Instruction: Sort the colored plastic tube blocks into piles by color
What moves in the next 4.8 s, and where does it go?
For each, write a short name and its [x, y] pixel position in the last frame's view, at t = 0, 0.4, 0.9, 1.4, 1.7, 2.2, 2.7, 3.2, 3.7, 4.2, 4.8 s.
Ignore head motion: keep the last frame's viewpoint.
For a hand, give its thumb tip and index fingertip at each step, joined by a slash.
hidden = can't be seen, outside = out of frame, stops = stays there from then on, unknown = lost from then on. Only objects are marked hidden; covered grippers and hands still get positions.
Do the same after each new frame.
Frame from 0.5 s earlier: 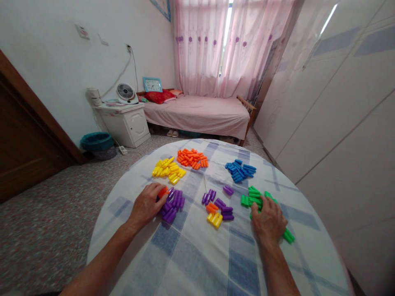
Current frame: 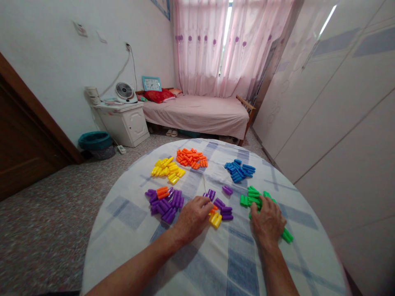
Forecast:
orange tube block: [162, 192] [162, 192] [162, 192] [162, 192] [162, 192] [162, 192] [163, 193] [164, 193] [176, 182] hidden hidden
orange tube block: [214, 209] [214, 209] [195, 157] hidden hidden hidden hidden hidden hidden hidden hidden
yellow tube block: [215, 220] [215, 220] [215, 220] [218, 219] [217, 225] [170, 176] [177, 175] [177, 175] hidden hidden hidden
left hand: [208, 215]/[215, 209] [212, 211]/[217, 207] [198, 158]/[199, 154] [217, 224]/[221, 215] [218, 234]/[220, 221] [173, 183]/[174, 175] [178, 181]/[180, 175] [166, 198]/[169, 188] [180, 185]/[181, 177] [210, 178]/[212, 171] [206, 204]/[216, 196]

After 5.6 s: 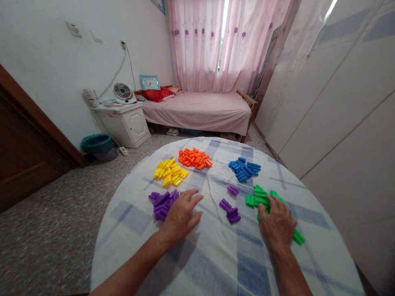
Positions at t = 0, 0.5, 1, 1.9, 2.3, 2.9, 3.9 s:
purple tube block: [197, 200] [185, 201] [185, 201] hidden hidden hidden hidden
pile of purple blocks: [164, 205] [164, 205] [164, 205] [164, 205] [164, 205] [164, 205] [181, 211]
pile of green blocks: [263, 199] [263, 199] [263, 199] [263, 199] [263, 199] [263, 199] [240, 200]
left hand: [199, 211]/[204, 198] [221, 211]/[224, 209] [215, 219]/[220, 207] [197, 208]/[202, 201] [236, 196]/[239, 190] [194, 209]/[201, 200] [171, 189]/[175, 185]
right hand: [264, 204]/[267, 197] [264, 204]/[267, 197] [264, 204]/[267, 197] [264, 204]/[267, 197] [264, 205]/[267, 197] [264, 205]/[267, 198] [248, 202]/[248, 192]

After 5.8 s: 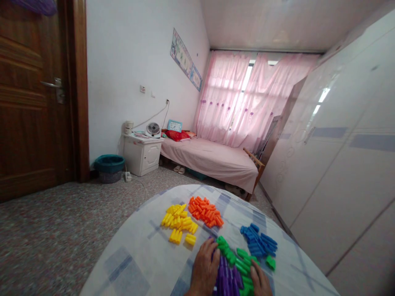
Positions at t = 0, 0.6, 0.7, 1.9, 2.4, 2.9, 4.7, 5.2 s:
pile of purple blocks: [227, 278] [220, 279] [221, 276] [218, 283] hidden hidden outside outside
pile of green blocks: [241, 263] [229, 266] [229, 266] [241, 288] hidden hidden outside outside
pile of blue blocks: [258, 242] [257, 241] [258, 243] [226, 250] [220, 249] [237, 277] [229, 274] [229, 274]
left hand: [218, 251]/[219, 245] [206, 237]/[209, 235] [206, 238]/[209, 235] stops
right hand: [252, 267]/[249, 261] [270, 242]/[270, 236] [274, 238]/[275, 235] [232, 221]/[229, 218] [219, 232]/[217, 240] [264, 273]/[262, 269] [261, 293]/[257, 284] [261, 292]/[255, 284]

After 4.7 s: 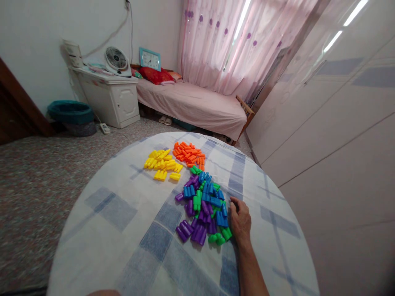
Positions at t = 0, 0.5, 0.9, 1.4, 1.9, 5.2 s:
pile of yellow blocks: [163, 164] [163, 164] [163, 164] [165, 164] [179, 176] [188, 191]
pile of orange blocks: [189, 155] [189, 155] [189, 155] [189, 155] [189, 155] [210, 185]

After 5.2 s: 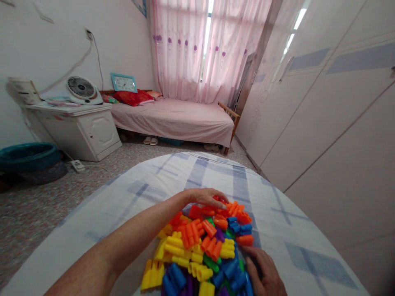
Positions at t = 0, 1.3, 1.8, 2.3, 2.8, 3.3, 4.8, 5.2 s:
heap of mixed-color blocks: [204, 251] hidden outside outside [210, 275] [209, 271] [207, 264] [204, 241]

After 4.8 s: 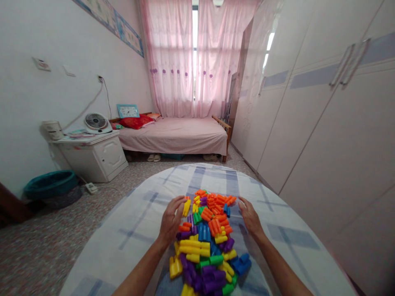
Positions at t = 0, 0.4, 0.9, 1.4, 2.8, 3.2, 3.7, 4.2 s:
heap of mixed-color blocks: [207, 243] [206, 232] [205, 239] [206, 257] [207, 268] [206, 264] [207, 236] [206, 236]
left hand: [182, 206]/[187, 202] [195, 193]/[197, 190] [205, 190]/[211, 196] [184, 245]/[194, 238] [182, 264]/[186, 241] outside/[176, 286] [202, 244]/[201, 224] [188, 198]/[191, 200]
right hand: [240, 203]/[236, 199] [222, 195]/[219, 193] [213, 189]/[204, 190] [227, 244]/[221, 227] outside/[242, 263] outside/[227, 284] [214, 246]/[212, 228] [233, 199]/[230, 195]

